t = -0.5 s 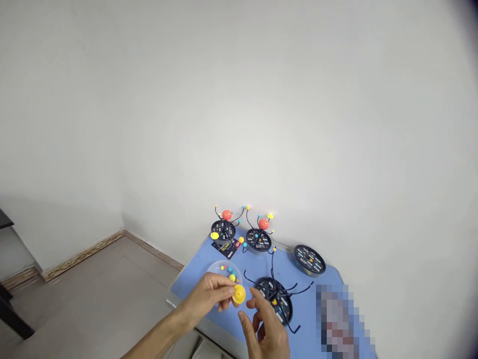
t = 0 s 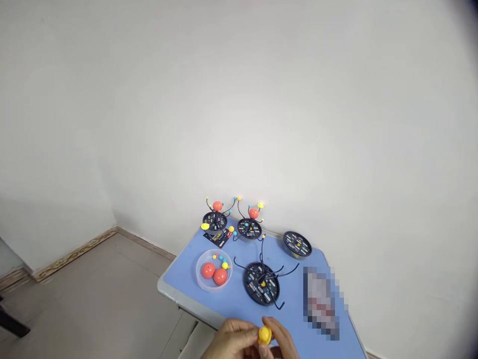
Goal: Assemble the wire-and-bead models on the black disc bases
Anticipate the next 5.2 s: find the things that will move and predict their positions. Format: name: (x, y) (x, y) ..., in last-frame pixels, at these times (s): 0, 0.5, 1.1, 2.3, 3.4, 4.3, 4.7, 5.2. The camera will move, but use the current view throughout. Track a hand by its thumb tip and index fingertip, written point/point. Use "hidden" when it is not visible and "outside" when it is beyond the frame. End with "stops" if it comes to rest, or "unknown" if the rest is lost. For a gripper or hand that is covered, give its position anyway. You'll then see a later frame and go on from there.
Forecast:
yellow ringed planet bead: (264, 335) (302, 326) (297, 312) (287, 301) (282, 300) stops
black disc base with wire arms: (261, 283) (261, 283) (261, 283) (260, 281) (256, 279) (254, 276) stops
left hand: (261, 326)/(264, 345) (282, 312)/(283, 319) (281, 309)/(284, 301) (281, 306)/(286, 319) (282, 303)/(283, 321) (276, 300)/(277, 320) (275, 298)/(276, 317) (275, 299)/(279, 316)

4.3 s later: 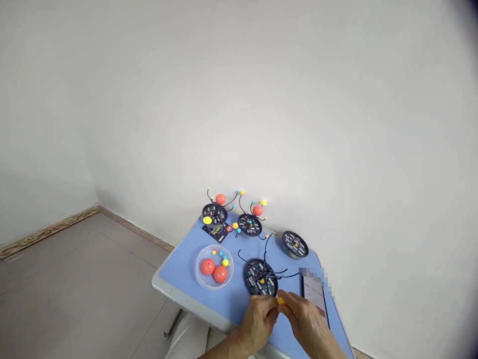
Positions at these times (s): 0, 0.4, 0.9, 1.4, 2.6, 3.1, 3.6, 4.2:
yellow ringed planet bead: (281, 300) (283, 302) (283, 302) (282, 301) (284, 303) (283, 312) stops
left hand: (280, 303)/(279, 323) (279, 301)/(278, 319) (278, 301)/(281, 318) (278, 302)/(279, 315) (277, 299)/(279, 309) (255, 305)/(262, 288) (255, 298)/(265, 288) (250, 301)/(262, 289)
right hand: (283, 301)/(276, 306) (280, 301)/(273, 299) (284, 306)/(272, 297) (281, 303)/(270, 288) (279, 300)/(271, 286) unknown

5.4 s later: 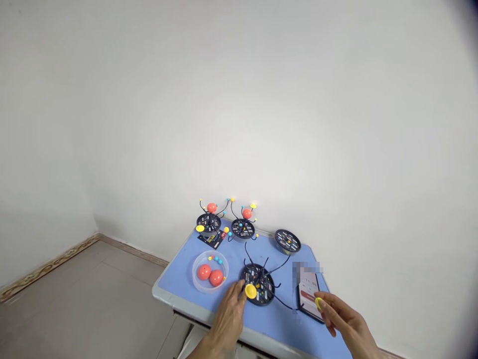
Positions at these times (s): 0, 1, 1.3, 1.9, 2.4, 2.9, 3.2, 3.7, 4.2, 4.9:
yellow ball bead: (318, 302) (311, 311) (311, 310) (306, 306) (305, 304) (306, 303) (305, 303) (302, 304) (299, 305) (297, 300)
left hand: (234, 301)/(250, 289) (295, 316)/(301, 299) (295, 312)/(302, 301) (296, 313)/(305, 317) (296, 313)/(303, 323) (297, 313)/(302, 324) (297, 313)/(302, 324) (297, 308)/(301, 324) (296, 309)/(299, 326) (295, 306)/(302, 318)
right hand: (319, 296)/(314, 298) (315, 308)/(307, 300) (313, 310)/(305, 303) (309, 304)/(301, 298) (307, 302)/(299, 297) (306, 303)/(301, 296) (305, 304)/(297, 297) (305, 302)/(292, 300) (304, 301)/(291, 307) (293, 297)/(298, 309)

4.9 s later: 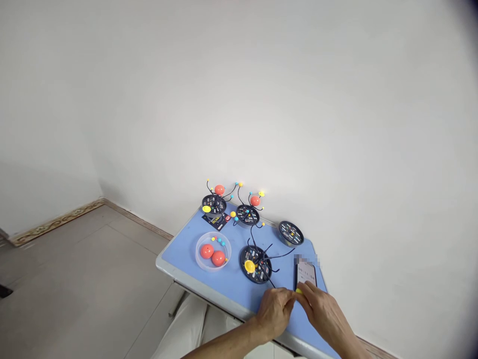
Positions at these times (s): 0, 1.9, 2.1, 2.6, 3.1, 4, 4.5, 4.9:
yellow ringed planet bead: (249, 266) (249, 266) (249, 266) (249, 266) (249, 266) (249, 266) (237, 260) (232, 249)
yellow ball bead: (299, 291) (299, 293) (299, 293) (299, 293) (299, 293) (299, 293) (287, 310) (263, 314)
teal ball bead: hidden (212, 248) (212, 248) (212, 248) (250, 267) (328, 305) (323, 315) (317, 317)
clear plastic bowl: (214, 251) (214, 251) (214, 251) (202, 258) (199, 257) stops
left hand: (294, 295)/(299, 306) (209, 307)/(220, 295) (199, 285)/(213, 268) (191, 279)/(193, 264) (187, 271)/(190, 262) (246, 293)/(258, 279) (240, 288)/(251, 281) (230, 282)/(241, 279)
right hand: (296, 288)/(298, 299) (225, 289)/(223, 292) (220, 268)/(212, 275) (219, 270)/(215, 277) (198, 257)/(202, 249) (326, 302)/(322, 306) (320, 312)/(315, 316) (313, 312)/(307, 311)

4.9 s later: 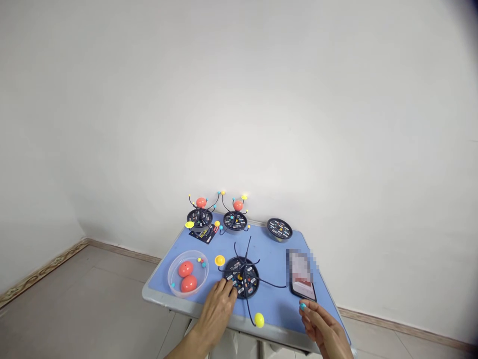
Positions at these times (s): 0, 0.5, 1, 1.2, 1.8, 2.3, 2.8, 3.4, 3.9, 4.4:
yellow ringed planet bead: (220, 260) (226, 248) (231, 240) stops
yellow ball bead: (259, 320) (238, 311) (233, 295) (233, 295) (257, 305) (247, 302) stops
teal ball bead: (302, 307) (306, 312) (303, 313) (303, 312) (298, 307) (296, 308) (294, 302) (288, 299) (286, 298) (286, 304)
black disc base with wire arms: (241, 277) (245, 277) (248, 270) (247, 269) stops
left hand: (224, 296)/(236, 290) (221, 286)/(236, 286) (218, 281)/(236, 267) (213, 289)/(230, 274) (264, 330)/(275, 317) (254, 325)/(265, 311) (279, 309)/(282, 292) (284, 305)/(289, 319) (284, 303)/(289, 316) (284, 304)/(284, 322)
right hand: (302, 303)/(299, 304) (306, 308)/(302, 303) (302, 311)/(298, 306) (303, 312)/(299, 308) (300, 306)/(295, 300) (299, 308)/(294, 303) (295, 301)/(289, 297) (290, 301)/(286, 295) (288, 298)/(281, 296) (289, 300)/(282, 309)

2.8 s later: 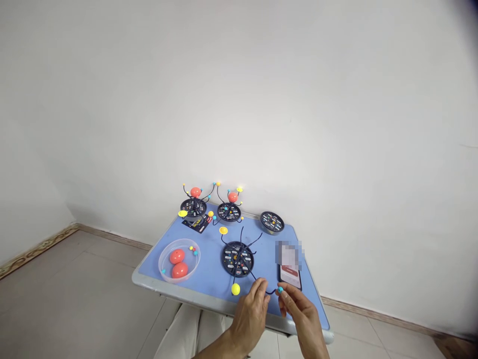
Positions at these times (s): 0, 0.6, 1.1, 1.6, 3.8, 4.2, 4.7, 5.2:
yellow ringed planet bead: (223, 230) (223, 230) (223, 230) (223, 230) (223, 230) (223, 230) (223, 229) (234, 229)
yellow ball bead: (235, 289) (235, 289) (235, 289) (235, 289) (235, 289) (235, 289) (229, 287) (214, 281)
teal ball bead: (281, 290) (276, 288) (275, 286) (273, 292) (273, 286) (273, 286) (270, 293) (250, 313)
small teal bead: (196, 253) (196, 253) (196, 253) (196, 253) hidden (280, 248) (278, 260) (279, 265)
left hand: (266, 296)/(270, 281) (271, 292)/(275, 305) (271, 291)/(275, 302) (271, 292)/(270, 308) (194, 313)/(204, 303) (214, 280)/(230, 271) (217, 273)/(232, 272) (224, 271)/(231, 272)
right hand: (282, 289)/(277, 285) (277, 289)/(273, 283) (275, 286)/(269, 284) (276, 288)/(269, 296) (238, 224)/(238, 227) (277, 246)/(279, 250) (278, 258)/(275, 258) (280, 263)/(277, 263)

